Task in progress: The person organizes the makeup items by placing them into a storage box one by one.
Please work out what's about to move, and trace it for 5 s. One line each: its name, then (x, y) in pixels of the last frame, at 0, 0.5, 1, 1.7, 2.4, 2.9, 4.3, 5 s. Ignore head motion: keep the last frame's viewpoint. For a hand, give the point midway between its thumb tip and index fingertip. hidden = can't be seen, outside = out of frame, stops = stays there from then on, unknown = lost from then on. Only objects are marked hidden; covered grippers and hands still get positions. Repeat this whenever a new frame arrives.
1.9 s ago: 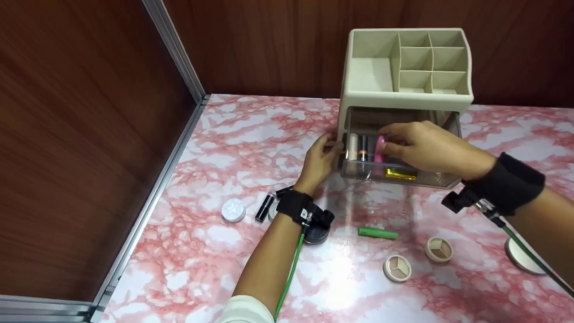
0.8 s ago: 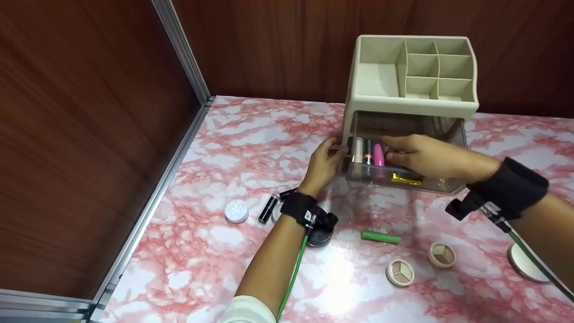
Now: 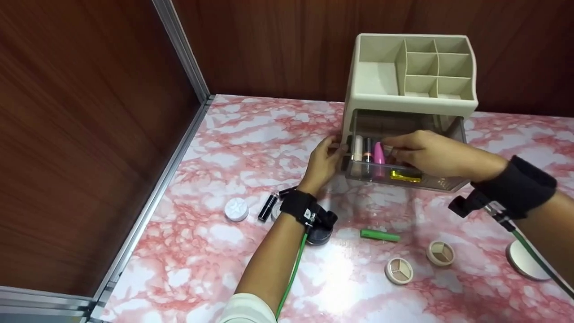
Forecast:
right hand: (390, 144) (396, 146) (391, 148) (399, 150) (408, 159) (405, 195) (382, 231) (378, 237)

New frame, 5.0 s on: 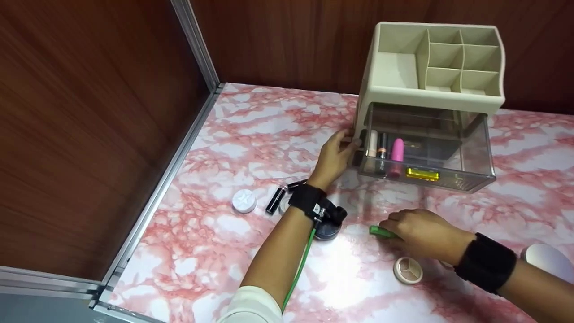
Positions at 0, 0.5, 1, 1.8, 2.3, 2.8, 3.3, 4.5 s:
green lip balm tube: (387, 232) (387, 227) (385, 226) (392, 214) (417, 166) (427, 146) (436, 128) (411, 155)
right hand: (388, 235) (392, 226) (385, 222) (391, 211) (420, 155) (430, 130) (436, 127) (412, 157)

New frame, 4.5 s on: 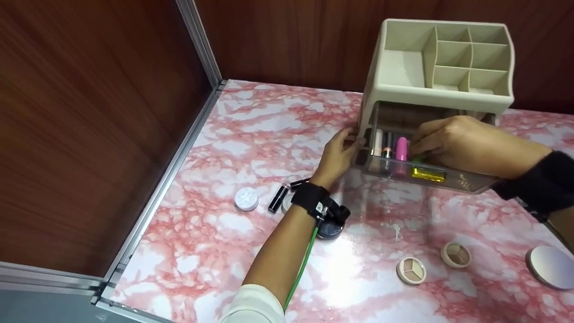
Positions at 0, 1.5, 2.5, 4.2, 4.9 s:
left hand: (367, 133) (368, 133) (367, 133) (368, 132) (342, 148)
right hand: (418, 157) (427, 152) (456, 135) (464, 145) (458, 153)

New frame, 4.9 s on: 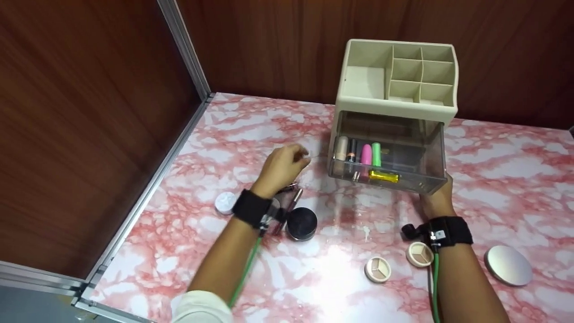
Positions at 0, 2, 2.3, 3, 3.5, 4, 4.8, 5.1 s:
black lipstick tube: hidden (268, 173) (285, 170) (335, 134) (394, 133) (401, 152) (391, 155) (382, 152)
left hand: (314, 154) (274, 162) (291, 160) (351, 120) (414, 119) (421, 140) (409, 152) (401, 153)

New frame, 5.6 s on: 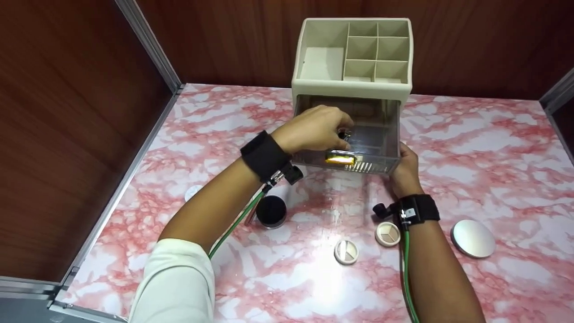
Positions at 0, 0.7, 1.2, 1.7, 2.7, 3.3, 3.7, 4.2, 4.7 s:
black lipstick tube: (343, 136) (346, 139) (357, 143) stops
black lipstick tube: hidden hidden hidden hidden (260, 171) (260, 173) (260, 168) (247, 142) (274, 109)
left hand: (357, 136) (359, 135) (360, 136) (332, 115) (271, 168) (269, 172) (270, 168) (260, 133) (289, 92)

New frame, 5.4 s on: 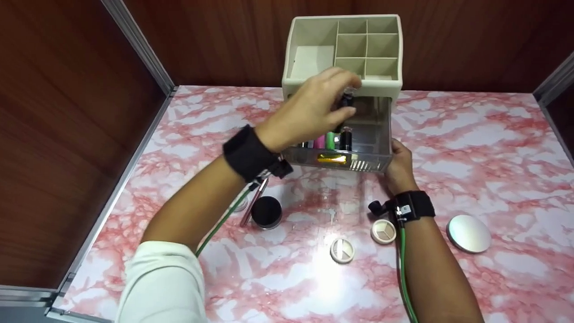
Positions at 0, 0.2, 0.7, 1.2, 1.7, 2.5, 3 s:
black lipstick tube: (345, 106) (358, 119) (367, 134) (362, 137) (350, 139) (348, 137) hidden
left hand: (362, 97) (375, 107) (384, 126) (377, 132) (360, 139) (364, 137) unknown

